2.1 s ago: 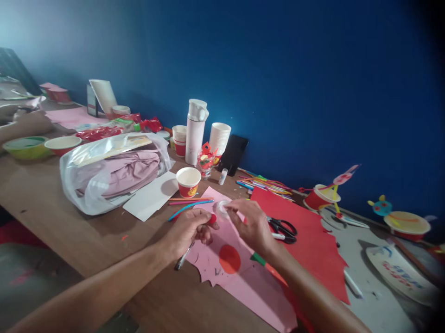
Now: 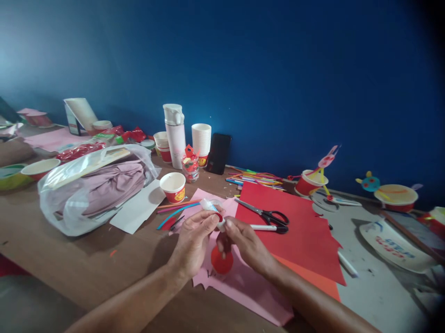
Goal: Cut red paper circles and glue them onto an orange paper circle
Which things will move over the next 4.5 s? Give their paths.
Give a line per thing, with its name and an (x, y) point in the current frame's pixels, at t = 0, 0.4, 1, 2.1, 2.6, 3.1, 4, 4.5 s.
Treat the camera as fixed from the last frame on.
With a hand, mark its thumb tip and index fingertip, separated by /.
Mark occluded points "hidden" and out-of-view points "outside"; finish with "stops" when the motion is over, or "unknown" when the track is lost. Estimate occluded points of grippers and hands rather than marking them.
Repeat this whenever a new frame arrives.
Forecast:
white glue stick: (214, 215) (217, 220) (214, 224) (213, 229) (211, 230) (208, 228) (210, 231) (211, 232)
small red paper circle: (218, 217) (219, 223) (219, 223) (214, 223) (219, 228) (221, 233) (221, 233) (224, 235)
left hand: (221, 217)/(221, 218) (220, 221)/(221, 225) (218, 224)/(219, 226) (213, 223)/(214, 224) (215, 225)/(216, 227) (215, 233)/(220, 233) (216, 231)/(220, 232) (220, 234)/(220, 239)
right hand: (225, 222)/(219, 235) (228, 223)/(221, 249) (218, 237)/(219, 249) (217, 239)/(215, 246) (222, 232)/(216, 253) (223, 232)/(215, 251) (226, 232)/(217, 269) (223, 234)/(220, 267)

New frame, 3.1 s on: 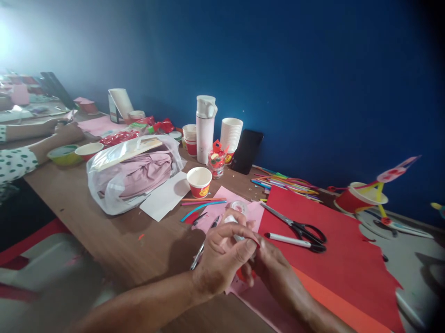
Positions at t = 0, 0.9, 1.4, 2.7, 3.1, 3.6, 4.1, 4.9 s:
white glue stick: (238, 232) (240, 236) (242, 238) (240, 236) (240, 234) (257, 215) (267, 222) (265, 229)
small red paper circle: (257, 243) (258, 243) (262, 247) (258, 238) (256, 235) (250, 223) (241, 211) (243, 216)
left hand: (252, 242)/(255, 243) (253, 240)/(254, 241) (259, 246)/(254, 248) (254, 234)/(253, 237) (254, 233)/(253, 235) (250, 223)/(251, 226) (243, 213)/(246, 210) (240, 220)/(250, 215)
right hand: (255, 240)/(243, 258) (256, 240)/(245, 279) (255, 242)/(249, 278) (254, 241)/(240, 261) (253, 240)/(245, 272) (264, 222)/(260, 238) (274, 231)/(265, 217) (273, 237)/(262, 223)

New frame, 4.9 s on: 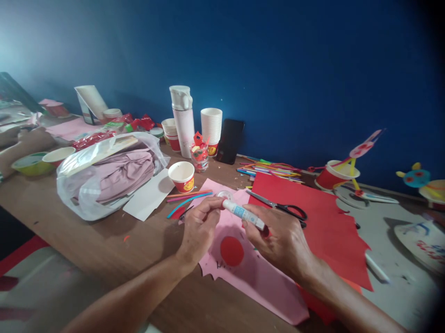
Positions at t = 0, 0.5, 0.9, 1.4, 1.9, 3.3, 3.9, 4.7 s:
right hand: (251, 221)/(241, 210) (249, 220)/(241, 216) (252, 215)/(244, 213) (252, 212)/(245, 212) (252, 213)/(245, 218) (252, 214)/(245, 214) (251, 213)/(243, 212) (250, 213)/(242, 210)

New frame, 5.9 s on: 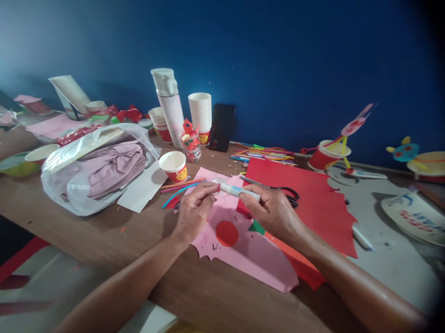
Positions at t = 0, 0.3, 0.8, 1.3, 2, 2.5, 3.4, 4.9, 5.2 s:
white glue stick: (238, 191) (238, 192) (238, 193) (243, 178) (246, 180) (241, 181) stops
small red paper circle: hidden hidden hidden (225, 192) (218, 186) (217, 186) (219, 189) (226, 196) (232, 190)
left hand: (215, 197)/(223, 188) (216, 197)/(222, 187) (217, 200)/(224, 186) (222, 202)/(227, 193) (215, 195)/(219, 187) (215, 194)/(218, 187) (217, 195)/(221, 190) (222, 202)/(227, 198) (222, 203)/(228, 195)
right hand: (243, 195)/(239, 197) (242, 195)/(238, 197) (242, 194)/(238, 201) (256, 179)/(260, 200) (248, 182)/(247, 185) (245, 183)/(242, 174) (241, 188)/(239, 179) (236, 199)/(233, 201) (240, 188)/(238, 194)

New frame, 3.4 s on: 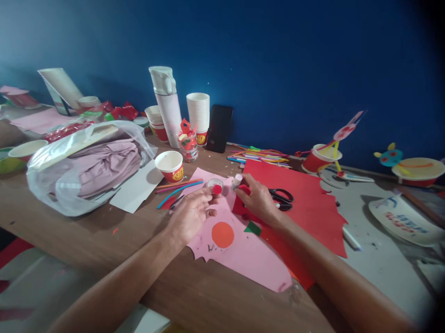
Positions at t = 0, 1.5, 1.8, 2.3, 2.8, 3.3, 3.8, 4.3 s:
small red paper circle: (216, 190) (223, 197) (229, 191) (226, 197) (225, 198) (226, 201) (225, 208) (220, 198)
left hand: (213, 196)/(218, 191) (219, 203)/(223, 199) (218, 204)/(225, 196) (221, 201)/(221, 202) (221, 200)/(219, 201) (224, 205)/(221, 206) (225, 204)/(224, 206) (219, 195)/(217, 194)
right hand: (237, 189)/(236, 181) (233, 200)/(229, 202) (237, 189)/(235, 195) (232, 194)/(234, 200) (230, 195)/(233, 203) (231, 197)/(234, 204) (232, 204)/(231, 211) (226, 202)/(226, 206)

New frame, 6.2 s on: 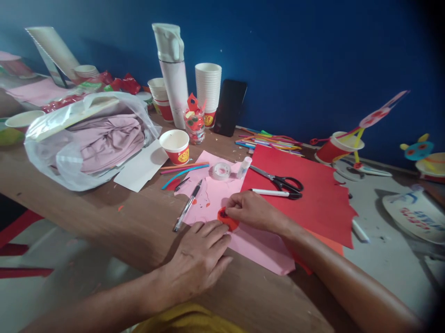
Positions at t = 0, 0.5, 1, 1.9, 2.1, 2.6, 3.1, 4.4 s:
left hand: (231, 256)/(235, 240) (230, 254)/(233, 240) (230, 253)/(233, 239) (232, 257)/(233, 243) (232, 258)/(232, 245) (233, 257)/(231, 245) (234, 258)/(233, 245) (224, 247)/(229, 233)
right hand: (230, 210)/(233, 217) (233, 210)/(232, 216) (233, 209)/(230, 214) (233, 209)/(233, 210) (238, 203)/(233, 205) (236, 220)/(230, 220) (244, 217)/(231, 213) (252, 213)/(242, 212)

